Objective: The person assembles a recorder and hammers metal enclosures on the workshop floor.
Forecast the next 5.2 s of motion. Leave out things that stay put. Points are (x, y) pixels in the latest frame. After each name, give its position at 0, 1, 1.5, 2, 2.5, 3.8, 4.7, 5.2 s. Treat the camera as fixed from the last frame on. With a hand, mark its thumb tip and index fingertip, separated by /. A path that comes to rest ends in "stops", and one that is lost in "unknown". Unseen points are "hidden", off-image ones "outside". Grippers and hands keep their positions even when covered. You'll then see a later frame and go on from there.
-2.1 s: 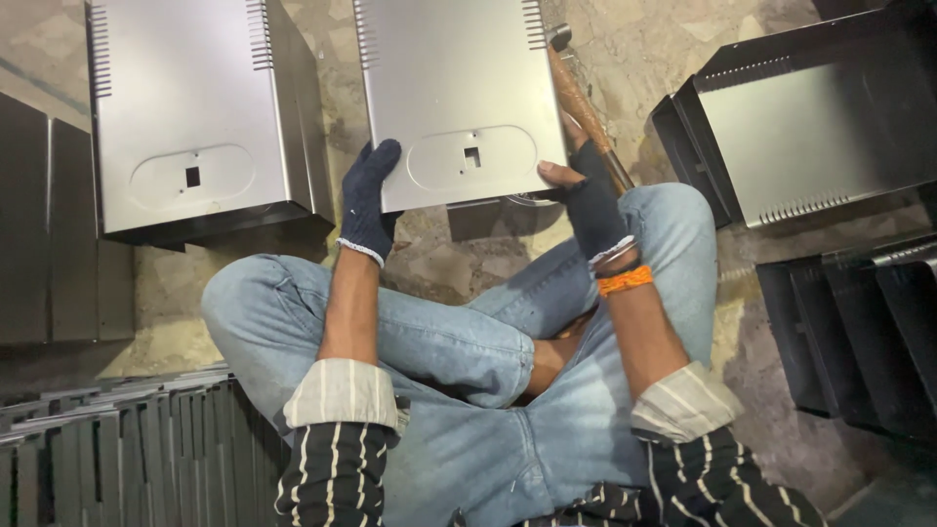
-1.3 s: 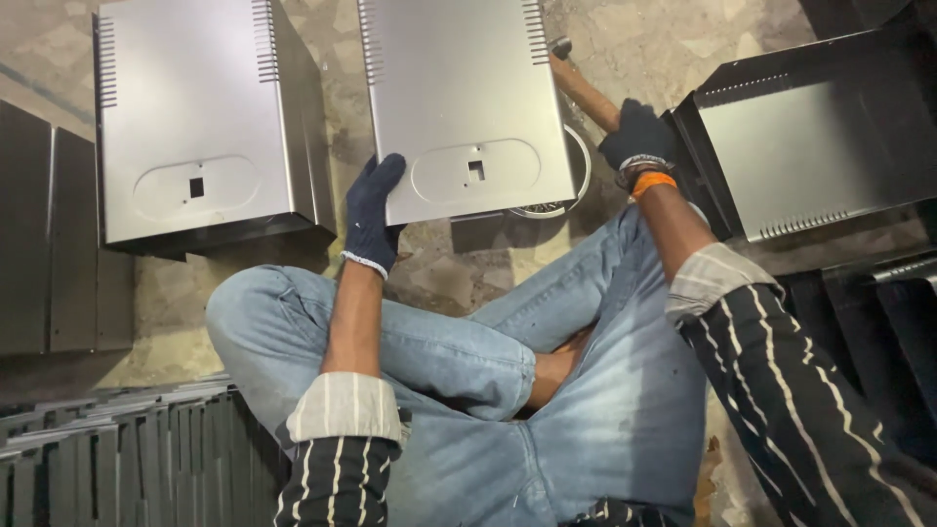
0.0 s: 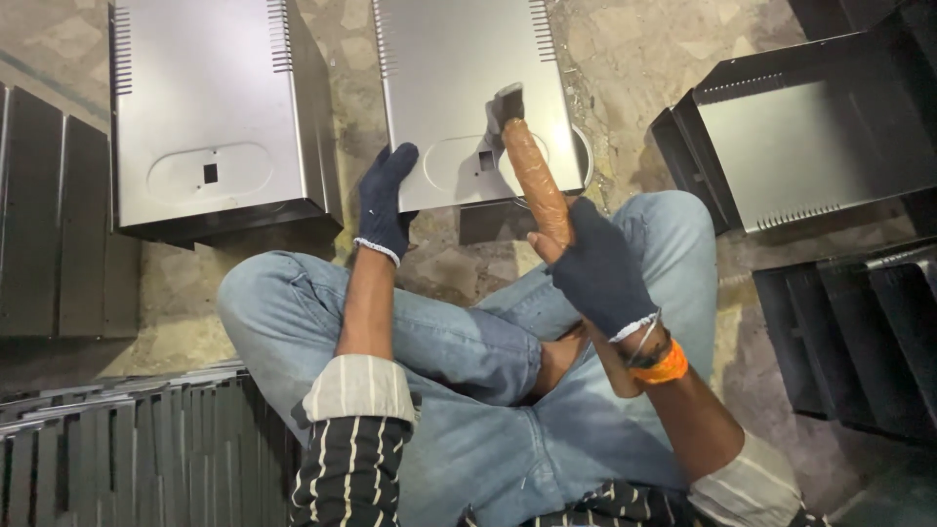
silver vented metal cover: (473, 88) (469, 83) (463, 84) (463, 87) (461, 103) (458, 96) (454, 90) (452, 99)
wooden-handled hammer: (553, 217) (579, 192) (569, 180) (630, 168) (545, 236) (596, 164) (570, 175) (598, 116)
left hand: (409, 151)/(413, 142) (411, 156)/(412, 144) (410, 159)/(413, 144) (411, 161)/(413, 146) (410, 168)/(413, 153) stops
right hand: (531, 236)/(553, 220) (551, 237)/(607, 211) (538, 230)/(570, 217) (576, 218)/(589, 198) (523, 254)/(548, 235) (568, 205)/(595, 173) (544, 206)/(565, 229) (592, 118)/(607, 103)

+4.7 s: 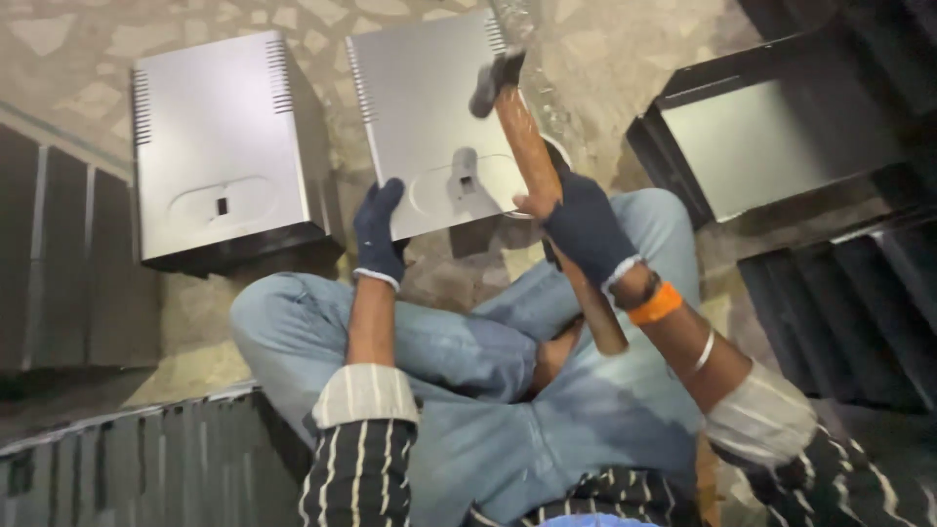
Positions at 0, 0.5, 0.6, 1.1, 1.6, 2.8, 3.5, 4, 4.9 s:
silver vented metal cover: (439, 120) (438, 127) (436, 125) (446, 122) (298, 48) (194, 147) stops
wooden-handled hammer: (542, 183) (573, 134) (568, 134) stops
left hand: (397, 190)/(400, 177) (395, 189)/(398, 178) (395, 188)/(399, 177) (389, 189)/(393, 175) (283, 100)/(220, 21) (313, 158)/(306, 140) (437, 220)/(434, 193) (434, 209)/(428, 188) (435, 210)/(428, 188)
right hand: (519, 211)/(542, 233) (567, 136)/(580, 122) (571, 151)/(581, 139) (505, 156)/(514, 150) (401, 93)/(416, 48) (374, 137)/(375, 124) (504, 206)/(507, 183) (508, 190)/(512, 186) (516, 167)/(513, 165)

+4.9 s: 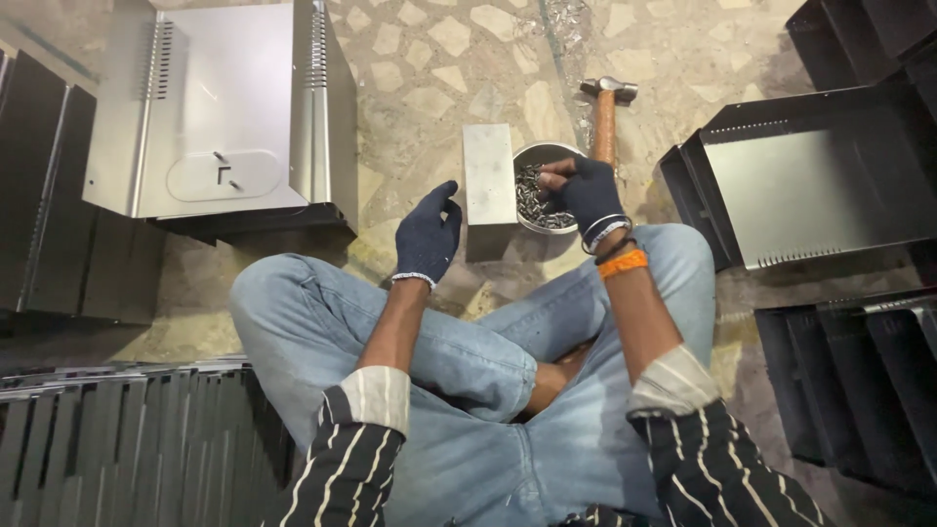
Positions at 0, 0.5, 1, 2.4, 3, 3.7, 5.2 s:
silver vented metal cover: (817, 181) (817, 181) (817, 181) (817, 181) (817, 181) (817, 181) outside
small metal screw: (537, 173) (474, 206) (479, 215) stops
small metal screw: hidden hidden (511, 193) (502, 186) (500, 182) (497, 172) (559, 173)
left hand: (456, 207)/(453, 183) (453, 205)/(452, 183) (459, 208)/(456, 184) (446, 190)/(443, 170) (441, 189)/(436, 169) (445, 190)/(442, 170) (760, 245)/(763, 207)
right hand: (547, 174)/(544, 172) (493, 222)/(477, 212) (516, 190)/(522, 185) (539, 193)/(545, 167) (505, 185)/(509, 178) (501, 175)/(501, 155) (855, 218)/(840, 254)

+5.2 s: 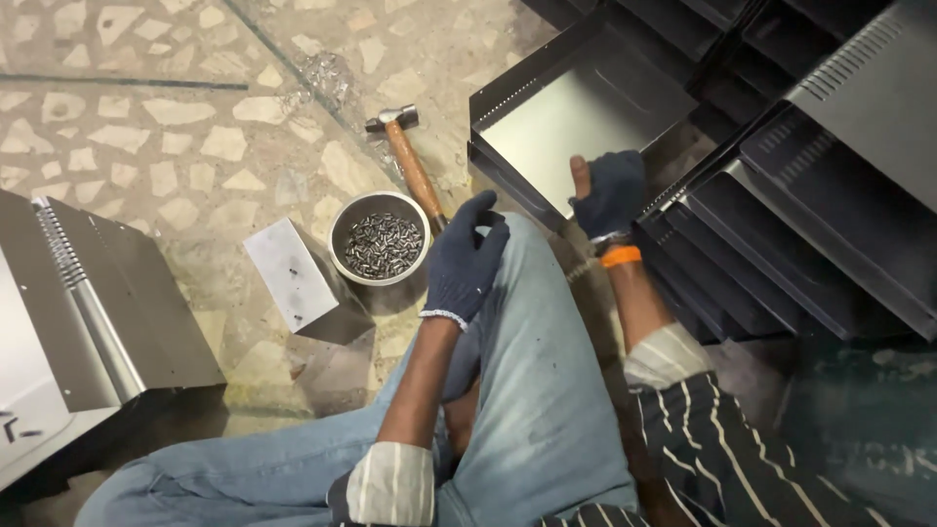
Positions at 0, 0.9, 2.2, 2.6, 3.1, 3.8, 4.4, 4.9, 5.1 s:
silver vented metal cover: (583, 114) (322, 192) (216, 264) stops
left hand: (504, 231)/(490, 196) (227, 289)/(161, 259) (192, 332)/(192, 306) (192, 330)/(196, 305) stops
right hand: (571, 161)/(586, 190) (509, 92)/(470, 69) (323, 301)/(327, 239) (320, 297)/(324, 236) (323, 297)/(329, 234) (320, 286)/(327, 229) stops

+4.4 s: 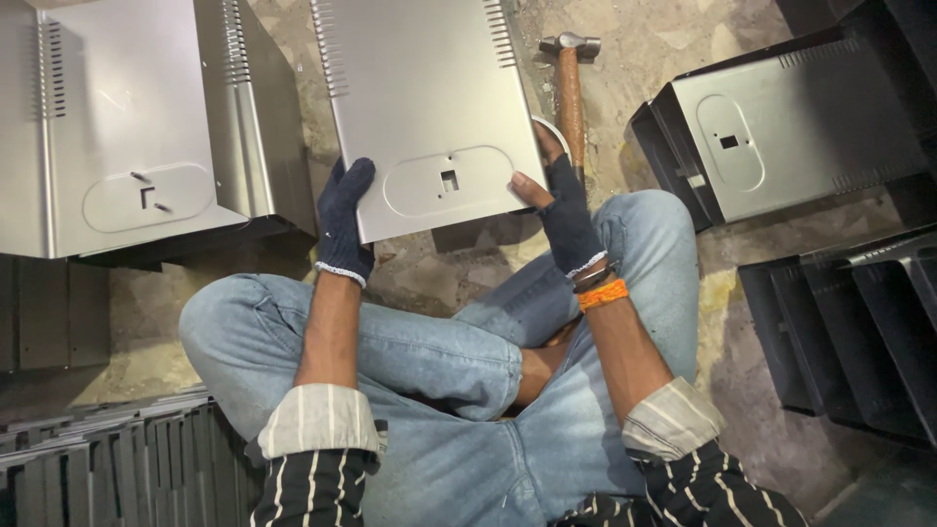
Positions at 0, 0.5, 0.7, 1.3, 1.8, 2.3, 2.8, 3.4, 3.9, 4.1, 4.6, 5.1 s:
wooden-handled hammer: (572, 117) (572, 117) (572, 117) (572, 117) (606, 99) (625, 219) (509, 291) (500, 284) (490, 310) hidden hidden (520, 347)
right hand: (515, 180)/(532, 124) (516, 176)/(532, 122) (517, 176)/(533, 123) (583, 150)/(591, 139) (599, 121)/(616, 109) (575, 187)/(587, 178) (501, 263)/(532, 249) (483, 261)/(515, 252) (479, 264)/(517, 258) (508, 242)/(539, 219) (529, 259)/(560, 227) (517, 259)/(557, 257)

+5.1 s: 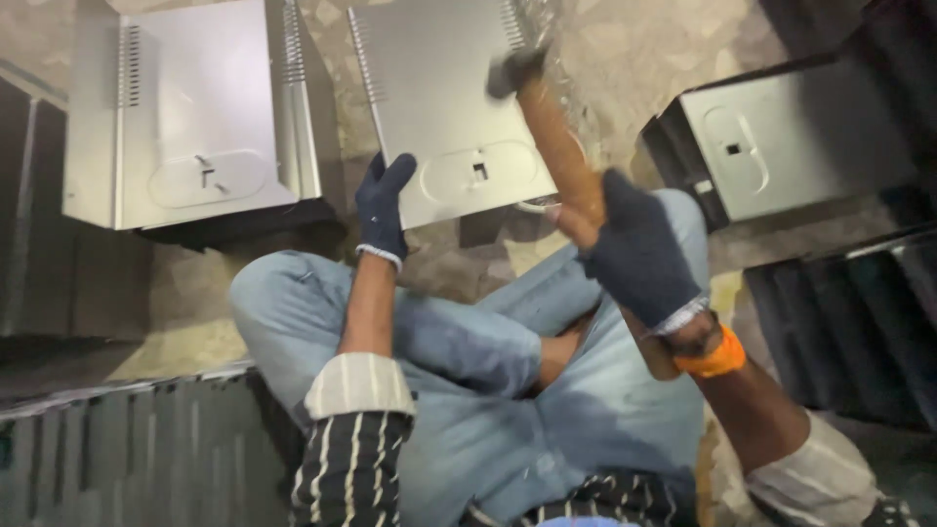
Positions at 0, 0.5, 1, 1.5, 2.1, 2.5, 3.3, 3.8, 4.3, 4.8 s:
wooden-handled hammer: (577, 193) (537, 268) (556, 229) (559, 198) (577, 189) (557, 202) (558, 204) (530, 214) (518, 191) (513, 202)
silver vented metal cover: (451, 105) (456, 119) (456, 114) (457, 116) (454, 108) (455, 111) (419, 97) (417, 97) (420, 88) (420, 84)
left hand: (407, 165)/(402, 148) (411, 170)/(407, 152) (407, 168)/(405, 151) (410, 169)/(406, 152) (406, 168)/(403, 149) (411, 167)/(406, 148) (385, 151)/(383, 139) (383, 153)/(377, 139) (385, 146)/(377, 133) (389, 146)/(381, 132)
right hand: (548, 213)/(581, 218) (513, 279)/(533, 270) (532, 244)/(559, 250) (531, 209)/(553, 214) (546, 213)/(573, 220) (534, 218)/(549, 215) (535, 219)/(555, 226) (509, 231)/(533, 232) (494, 209)/(527, 212) (494, 208)/(522, 204)

